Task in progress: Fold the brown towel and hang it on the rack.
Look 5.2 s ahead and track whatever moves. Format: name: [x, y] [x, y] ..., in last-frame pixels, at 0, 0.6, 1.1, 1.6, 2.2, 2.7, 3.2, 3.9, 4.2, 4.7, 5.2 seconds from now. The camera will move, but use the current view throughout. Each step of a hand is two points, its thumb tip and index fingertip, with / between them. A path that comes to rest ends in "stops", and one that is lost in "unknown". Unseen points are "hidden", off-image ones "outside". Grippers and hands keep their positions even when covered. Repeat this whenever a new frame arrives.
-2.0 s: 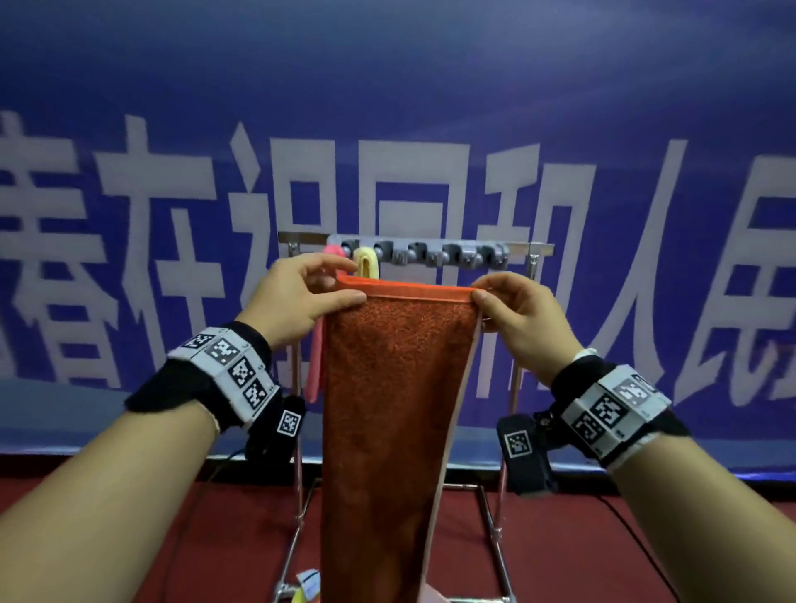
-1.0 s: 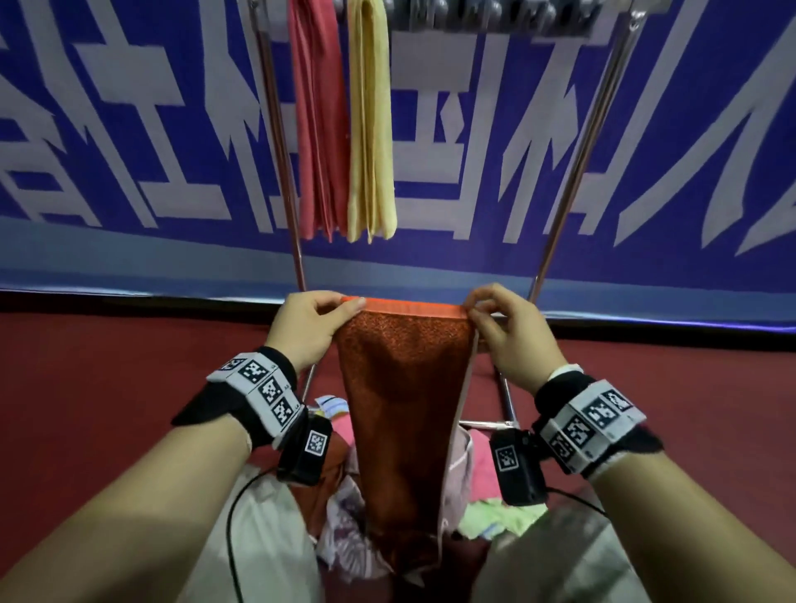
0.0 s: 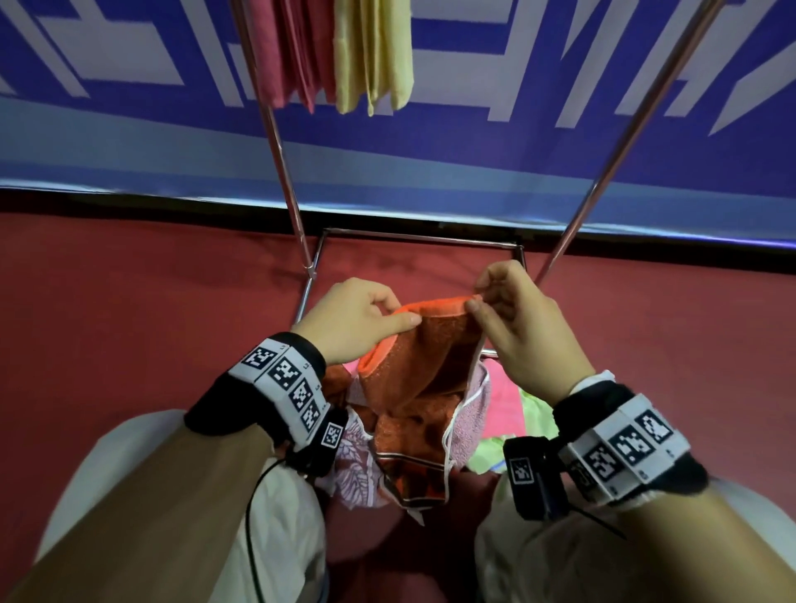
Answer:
orange-brown towel with patterned border: [417, 404] [411, 400] [413, 400] [417, 397] [424, 388] [423, 403] [453, 453] [463, 546] [420, 477] [437, 373] [429, 367]
left hand: [420, 316]/[397, 327] [397, 294]/[412, 295] [395, 297]/[401, 298] [396, 287]/[398, 291] [422, 292]/[423, 273] [425, 270]/[442, 255] outside unknown
right hand: [469, 304]/[478, 292] [428, 345]/[432, 339] [412, 364]/[425, 343] [428, 330]/[442, 324] [459, 296]/[466, 290] [480, 277]/[479, 265] outside unknown

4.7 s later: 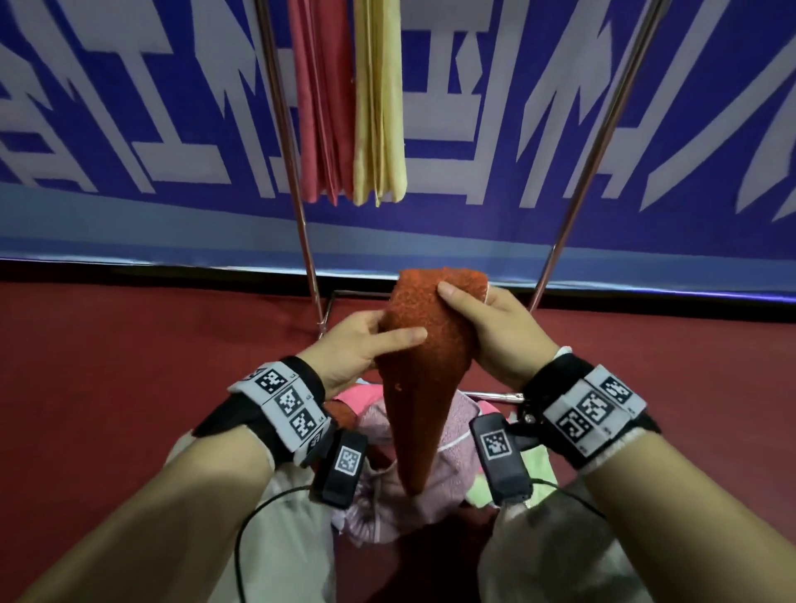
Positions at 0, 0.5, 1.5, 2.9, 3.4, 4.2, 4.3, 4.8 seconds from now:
orange-brown towel with patterned border: [427, 367] [423, 376] [440, 357] [443, 333] [450, 336] [446, 351] [449, 351] [468, 342]
left hand: [419, 335]/[429, 326] [420, 319]/[435, 324] [429, 326]/[441, 321] [430, 336]/[432, 327] [443, 368]/[442, 354] [440, 396]/[432, 387] [435, 411]/[432, 397] [424, 434]/[429, 406]
right hand: [439, 289]/[420, 287] [436, 329]/[414, 323] [447, 307]/[422, 310] [443, 316]/[438, 304] [461, 303]/[450, 288] [475, 283]/[450, 286] [477, 276]/[448, 278] [543, 247]/[475, 258]

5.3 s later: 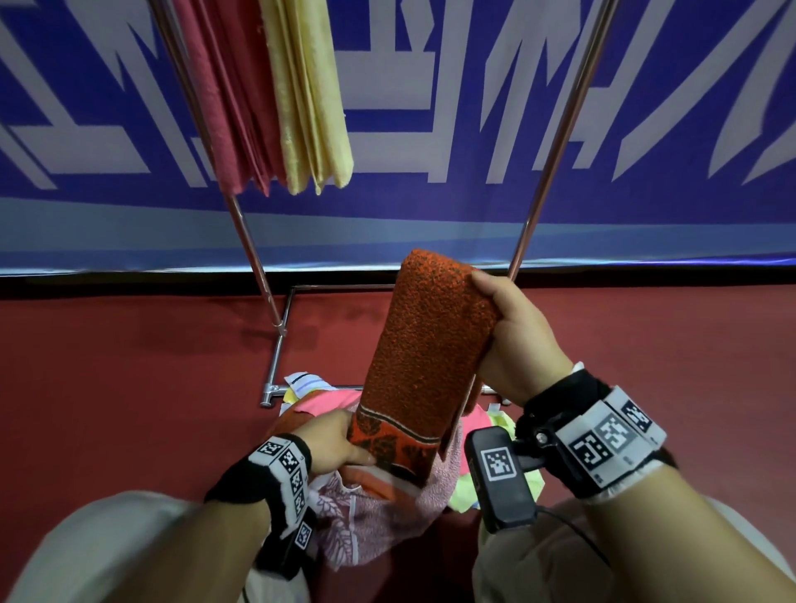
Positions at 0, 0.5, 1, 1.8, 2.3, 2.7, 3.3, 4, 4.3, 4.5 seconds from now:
orange-brown towel with patterned border: [423, 358] [430, 345] [423, 260] [377, 75] outside outside outside outside outside outside
left hand: [376, 453]/[369, 444] [371, 435]/[377, 418] [351, 363]/[353, 349] outside outside outside outside outside outside outside
right hand: [468, 276]/[440, 280] [498, 247]/[450, 254] [512, 97]/[444, 112] outside outside outside outside outside outside outside

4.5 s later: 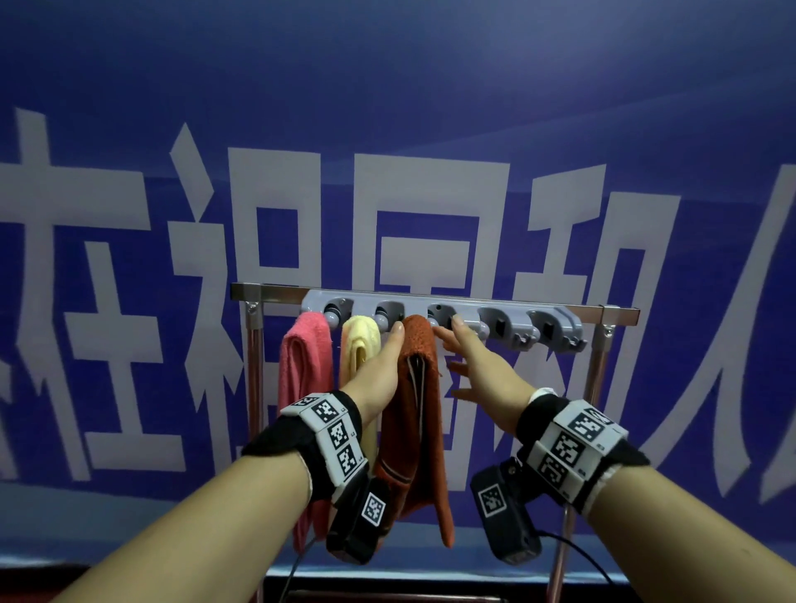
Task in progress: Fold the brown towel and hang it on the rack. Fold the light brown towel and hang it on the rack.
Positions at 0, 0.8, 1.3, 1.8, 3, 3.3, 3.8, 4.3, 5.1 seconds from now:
orange-brown towel with patterned border: [417, 423] [413, 418] [415, 412] [408, 543] stops
left hand: [403, 320]/[434, 357] [385, 418]/[428, 428] [385, 457]/[411, 465] [386, 470]/[416, 489] outside outside outside outside outside/[381, 528]
right hand: [457, 315]/[429, 320] [446, 398]/[404, 409] [440, 452]/[406, 462] [429, 476]/[407, 474] outside outside outside outside outside

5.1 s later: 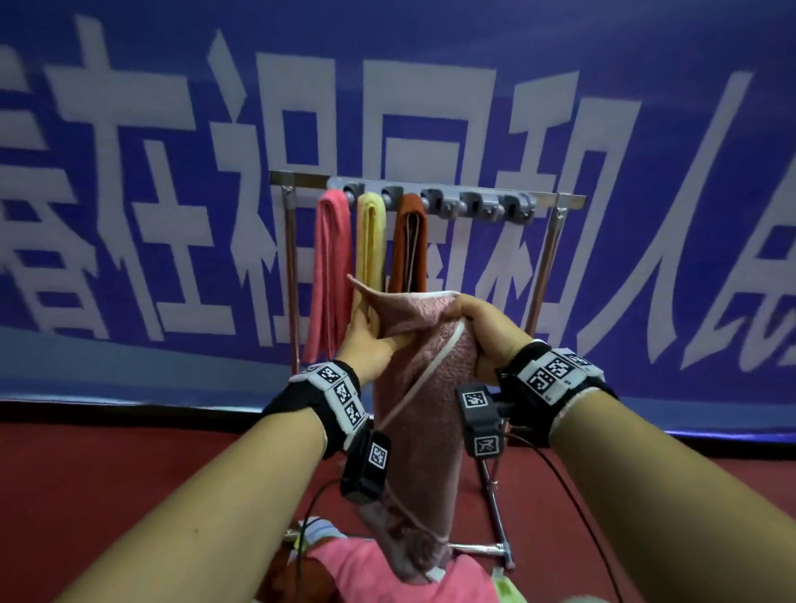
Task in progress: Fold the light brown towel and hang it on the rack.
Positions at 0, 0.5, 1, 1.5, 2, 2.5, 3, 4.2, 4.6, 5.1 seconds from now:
pinkish light brown towel: [420, 423] [393, 554] [406, 545] [398, 528] [392, 509] [398, 512] [401, 511] [387, 509] [393, 511] [404, 502]
left hand: [415, 334]/[385, 301] [407, 421]/[411, 427] [407, 496]/[404, 476] [414, 534]/[400, 522] [388, 490]/[374, 499] [389, 474]/[377, 492] [381, 479]/[375, 502] [359, 449]/[371, 458] [358, 447]/[369, 453] [365, 467]/[360, 465]
right hand: [444, 313]/[426, 326] [409, 413]/[397, 454] [419, 477]/[407, 477] [414, 511]/[397, 510] [428, 473]/[416, 469] [427, 470]/[419, 483] [451, 458]/[445, 462] [390, 537]/[400, 524] [405, 502]/[415, 506] [436, 472]/[436, 472]

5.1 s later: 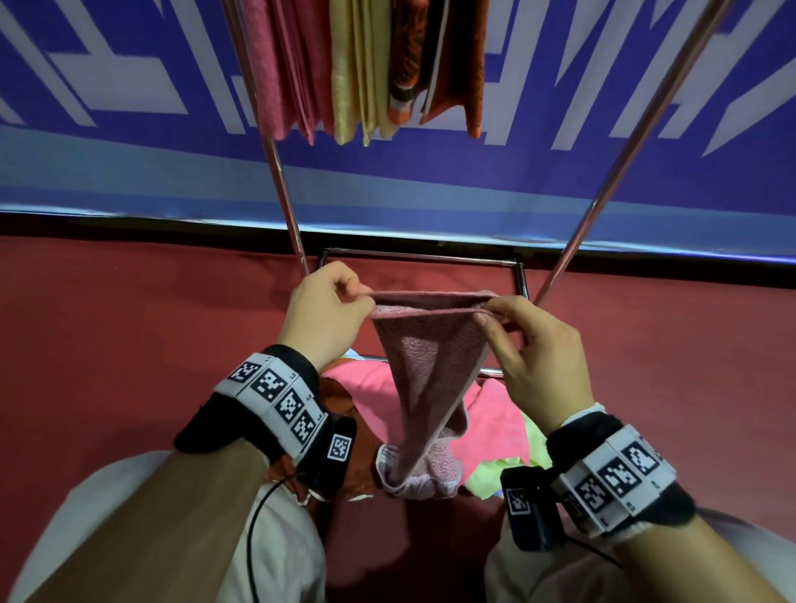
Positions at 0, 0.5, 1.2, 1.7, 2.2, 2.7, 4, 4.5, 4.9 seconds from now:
pinkish light brown towel: [427, 385] [430, 389] [430, 384] [431, 403] [448, 419] hidden [437, 449] [429, 446] [431, 445]
left hand: [368, 305]/[359, 303] [376, 325]/[406, 332] [394, 305]/[393, 298] [400, 306]/[397, 299] [335, 100]/[329, 99] unknown
right hand: [482, 317]/[482, 317] [486, 318]/[488, 317] [499, 303]/[502, 300] [514, 305]/[509, 313] [662, 115]/[634, 133] unknown

